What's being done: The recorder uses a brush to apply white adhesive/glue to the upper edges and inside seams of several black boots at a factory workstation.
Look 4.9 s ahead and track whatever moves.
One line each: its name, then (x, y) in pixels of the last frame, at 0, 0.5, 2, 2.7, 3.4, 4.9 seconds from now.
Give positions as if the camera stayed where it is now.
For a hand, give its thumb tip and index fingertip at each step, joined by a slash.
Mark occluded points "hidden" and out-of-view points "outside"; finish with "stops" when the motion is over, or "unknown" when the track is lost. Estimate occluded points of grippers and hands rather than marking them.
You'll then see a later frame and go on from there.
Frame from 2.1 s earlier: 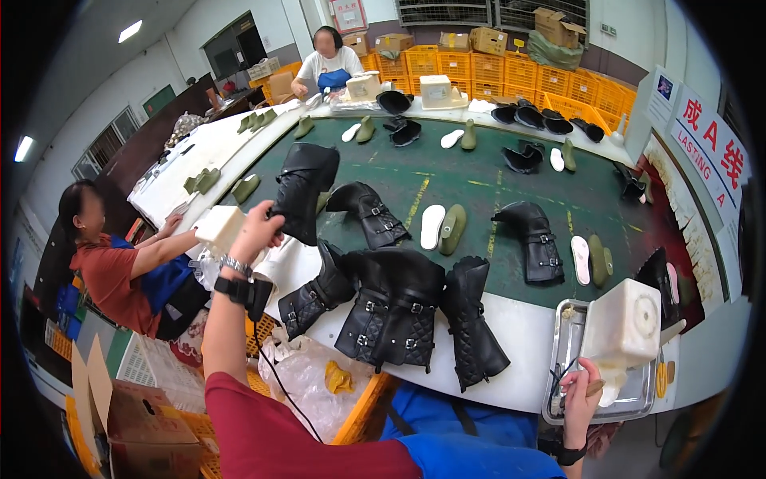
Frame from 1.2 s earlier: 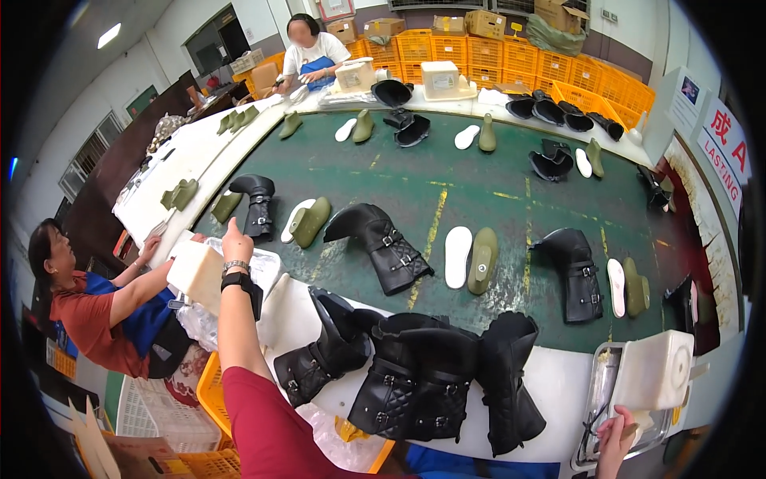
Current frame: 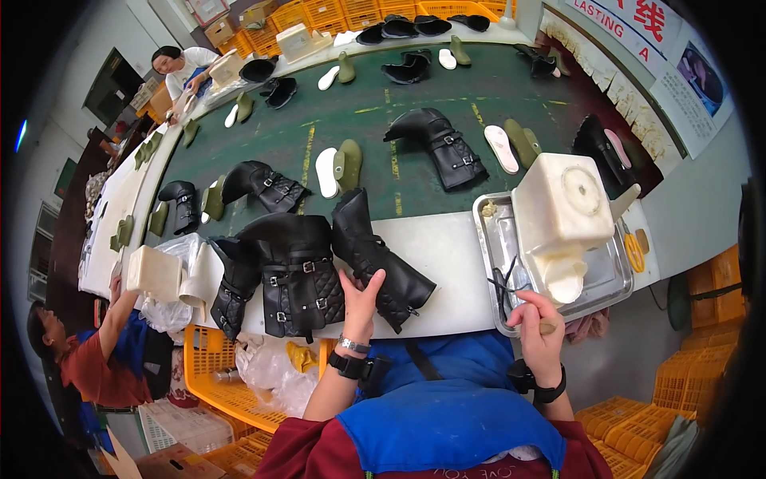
black buckled boot upper: (376, 261) (451, 306) (446, 314) (465, 308) (370, 271) (457, 316)
wooden-handled glue brush: (545, 326) (540, 298) (513, 289) (521, 306) (584, 298) (603, 287)
left hand: (380, 270)/(350, 258) (405, 321)/(396, 290) (430, 281)/(444, 275) (451, 289)/(446, 254) (376, 247)/(393, 231) (466, 323)/(484, 306)
right hand: (528, 306)/(519, 296) (515, 291)/(520, 264) (488, 292)/(484, 278) (494, 312)/(496, 308) (583, 274)/(562, 287) (602, 279)/(592, 285)

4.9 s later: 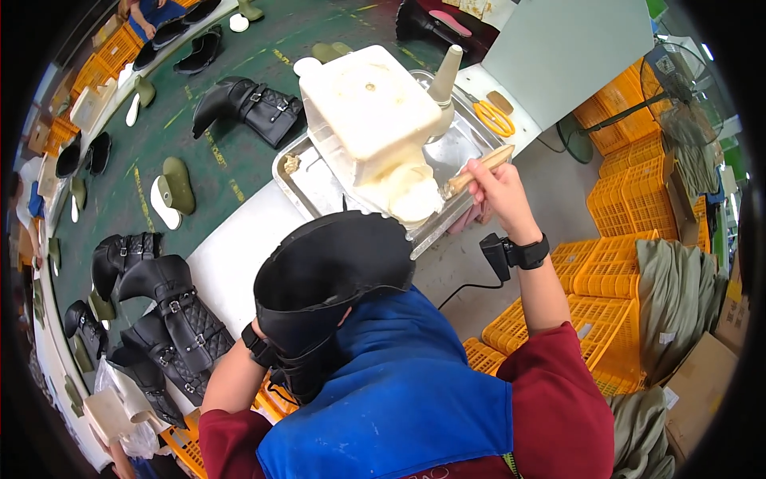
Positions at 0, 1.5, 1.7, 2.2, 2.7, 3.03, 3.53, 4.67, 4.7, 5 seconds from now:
black buckled boot upper: (321, 293) hidden hidden (325, 309) (324, 309) (312, 298) (313, 328) (261, 313) (261, 313) (276, 322)
wooden-handled glue brush: (476, 171) (417, 194) (416, 181) (418, 181) (404, 204) (419, 216) (369, 242) (337, 268) (339, 267) (314, 257)
right hand: (470, 164)/(462, 174) (396, 200)/(395, 195) (399, 183)/(396, 182) (390, 191)/(389, 187) (388, 208)/(388, 209) (414, 204)/(403, 214) (344, 251)/(343, 247) (319, 278)/(322, 272) (320, 275)/(323, 269) (294, 265)/(301, 261)

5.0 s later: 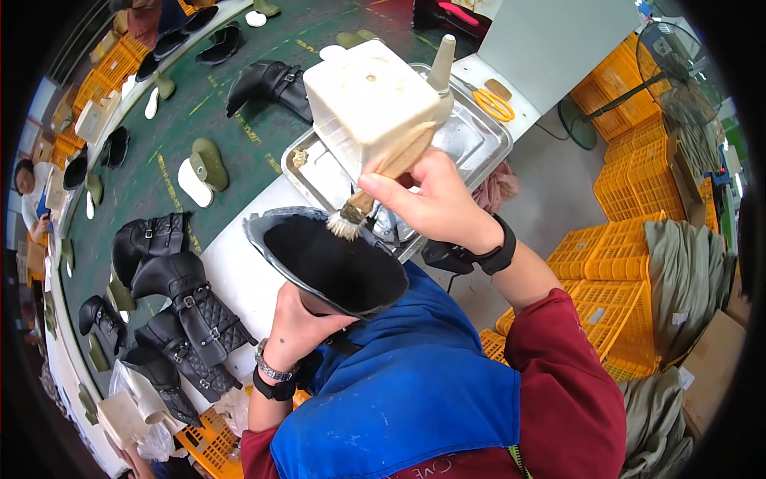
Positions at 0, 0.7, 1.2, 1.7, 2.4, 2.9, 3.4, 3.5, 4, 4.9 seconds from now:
black buckled boot upper: (327, 269) (302, 269) (282, 275) (263, 312) (248, 290) (223, 303) (224, 334) (220, 330) (255, 309) (298, 309)
wooden-handled glue brush: (383, 177) (396, 174) (386, 179) (368, 226) (437, 167) (433, 176) (438, 176) (438, 178) (396, 181) (332, 252)
left hand: (358, 315)/(340, 277) (334, 316)/(320, 276) (319, 316)/(299, 276) (285, 319)/(267, 302) (279, 312)/(268, 298) (175, 332)/(194, 246) (179, 364)/(210, 259) (186, 356)/(213, 268) (295, 320)/(279, 284) (288, 312)/(257, 267)
right hand: (367, 182)/(368, 185) (374, 184)/(372, 186) (372, 180)/(367, 186) (344, 239)/(346, 237) (428, 164)/(426, 167) (421, 181)/(429, 184) (430, 175)/(431, 181) (431, 177)/(431, 183) (399, 175)/(384, 179) (318, 264)/(328, 261)

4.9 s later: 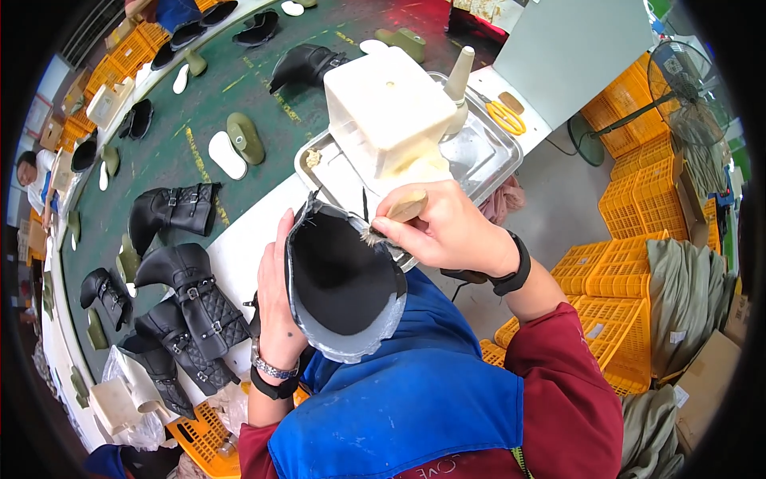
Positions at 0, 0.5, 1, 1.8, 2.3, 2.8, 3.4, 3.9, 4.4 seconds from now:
black buckled boot upper: (341, 283) (329, 285) (316, 291) (287, 285) (302, 293) (300, 300) (302, 291) (292, 292) (295, 299)
wooden-handled glue brush: (396, 216) (421, 201) (413, 205) (406, 247) (396, 220) (428, 190) (383, 224) (409, 205) (370, 201)
left hand: (329, 286)/(302, 237) (294, 261)/(256, 220) (277, 265)/(237, 231) (252, 264)/(211, 234) (266, 266)/(229, 233) (276, 282)/(239, 247) (308, 294)/(289, 260) (304, 327)/(295, 297) (326, 345)/(312, 294)
right hand: (382, 227)/(390, 225) (409, 205)/(406, 208) (404, 196)/(395, 208) (397, 248)/(391, 252) (379, 226)/(376, 228) (413, 185)/(403, 190) (364, 233)/(366, 230) (388, 212)/(381, 205) (358, 195)/(352, 198)

